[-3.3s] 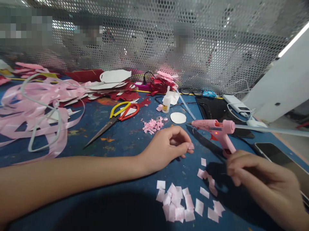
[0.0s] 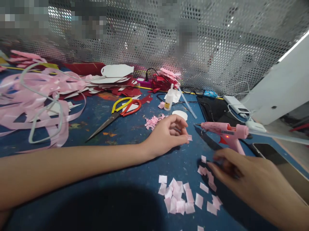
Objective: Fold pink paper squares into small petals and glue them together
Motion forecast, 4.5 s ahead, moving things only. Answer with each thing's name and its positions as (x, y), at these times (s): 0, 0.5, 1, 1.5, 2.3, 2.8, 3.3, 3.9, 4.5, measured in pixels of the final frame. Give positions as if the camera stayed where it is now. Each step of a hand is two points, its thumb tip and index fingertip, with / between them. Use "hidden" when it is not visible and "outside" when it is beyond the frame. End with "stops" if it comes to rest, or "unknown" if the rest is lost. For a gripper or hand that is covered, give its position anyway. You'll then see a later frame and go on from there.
small pink paper square: (190, 137) (194, 150) (196, 153) (198, 150) (194, 140) (197, 150) (193, 141) (183, 131) hidden
left hand: (192, 140)/(185, 129) (197, 152)/(195, 136) (195, 155)/(197, 141) (194, 152)/(201, 142) (191, 142)/(192, 130) (191, 150)/(199, 142) (190, 143)/(194, 135) (181, 132)/(183, 133) (170, 115)/(169, 117)
right hand: (213, 164)/(221, 165) (199, 155)/(198, 154) (200, 154)/(198, 161) (203, 153)/(202, 155) (212, 151)/(204, 153) (199, 155)/(198, 154) (206, 154)/(206, 160) (190, 175)/(206, 184) (190, 174)/(203, 183)

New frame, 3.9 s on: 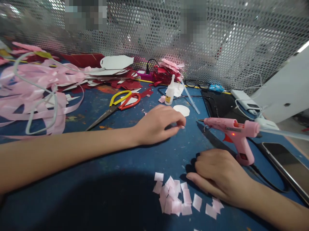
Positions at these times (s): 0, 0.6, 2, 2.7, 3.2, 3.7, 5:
small pink paper square: hidden hidden hidden hidden (185, 191) (195, 171) (198, 148)
left hand: (180, 128)/(182, 129) (170, 109)/(169, 112) (168, 118)/(168, 112) (165, 115)/(169, 115) (186, 137)/(192, 139) (202, 143)/(199, 153) (203, 158)/(197, 135)
right hand: (188, 175)/(205, 184) (189, 173)/(202, 183) (189, 174)/(204, 184) (189, 173)/(202, 182) (189, 202)/(177, 177) (198, 175)/(198, 178) (195, 152)/(193, 158)

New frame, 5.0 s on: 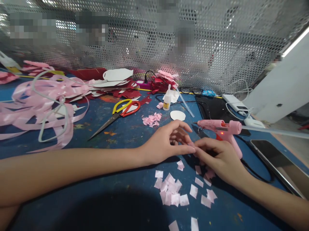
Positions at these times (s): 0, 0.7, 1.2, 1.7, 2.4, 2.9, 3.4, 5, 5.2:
pink hot glue gun: (223, 129) (223, 129) (220, 128) (217, 121) (228, 133) (227, 151) (225, 147) (213, 126) (213, 126)
small pink paper square: (192, 146) (187, 144) (177, 129) (177, 126) (178, 124) (181, 125) (181, 125) (183, 132) (184, 135)
left hand: (196, 154)/(191, 134) (191, 143)/(182, 132) (180, 128)/(173, 122) (179, 125)/(168, 118) (180, 125)/(168, 115) (181, 126)/(167, 116) (181, 127)/(166, 118) (183, 133)/(170, 122) (186, 137)/(173, 124)
right hand: (190, 150)/(190, 156) (199, 164)/(200, 171) (218, 136)/(224, 141) (214, 125)/(231, 136) (215, 137)/(214, 136) (216, 155)/(211, 148) (213, 151)/(208, 142) (231, 154)/(246, 163) (207, 160)/(212, 160)

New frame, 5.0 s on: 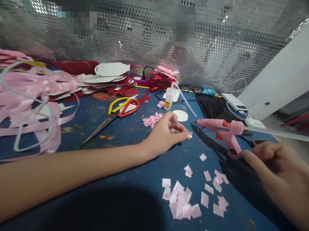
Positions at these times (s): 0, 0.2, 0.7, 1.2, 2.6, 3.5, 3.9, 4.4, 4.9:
small pink paper square: (190, 135) (191, 138) (194, 142) (195, 143) (195, 148) (195, 146) (195, 148) (193, 144) (191, 147)
left hand: (191, 136)/(175, 124) (194, 140)/(179, 126) (197, 142)/(183, 127) (195, 143)/(185, 128) (192, 149)/(191, 140) (190, 148)/(191, 144) (190, 149)/(191, 143) (189, 145)/(188, 140) (186, 147)/(190, 143)
right hand: (240, 157)/(257, 166) (216, 164)/(221, 164) (198, 148)/(198, 146) (199, 146)/(198, 147) (197, 151)/(197, 153) (198, 149)/(199, 150) (199, 148)/(198, 151) (199, 152)/(195, 149) (199, 153)/(192, 149)

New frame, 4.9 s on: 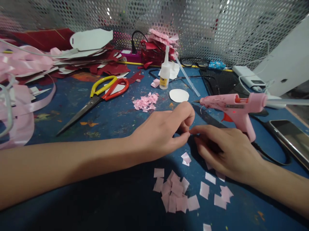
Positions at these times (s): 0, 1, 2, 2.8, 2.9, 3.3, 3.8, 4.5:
left hand: (183, 132)/(188, 127) (195, 133)/(200, 134) (171, 91)/(161, 96) (155, 94)/(172, 95) (158, 93)/(172, 94) (152, 95)/(171, 91) (162, 94)/(171, 92) (167, 95)/(173, 93)
right hand: (199, 140)/(190, 135) (203, 144)/(208, 153) (201, 143)/(214, 163) (199, 144)/(211, 163) (199, 144)/(211, 163) (190, 158)/(181, 156) (197, 156)/(191, 157) (196, 156)/(192, 157)

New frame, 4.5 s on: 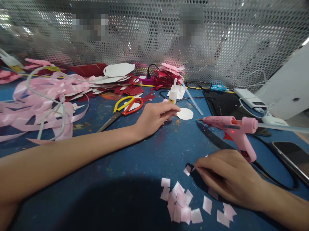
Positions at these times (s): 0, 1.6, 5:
small pink paper square: (194, 169) (184, 129) (189, 130)
left hand: (175, 114)/(181, 112) (186, 128)/(179, 119) (193, 131)/(177, 116)
right hand: (201, 169)/(197, 169) (231, 141)/(249, 138) unknown

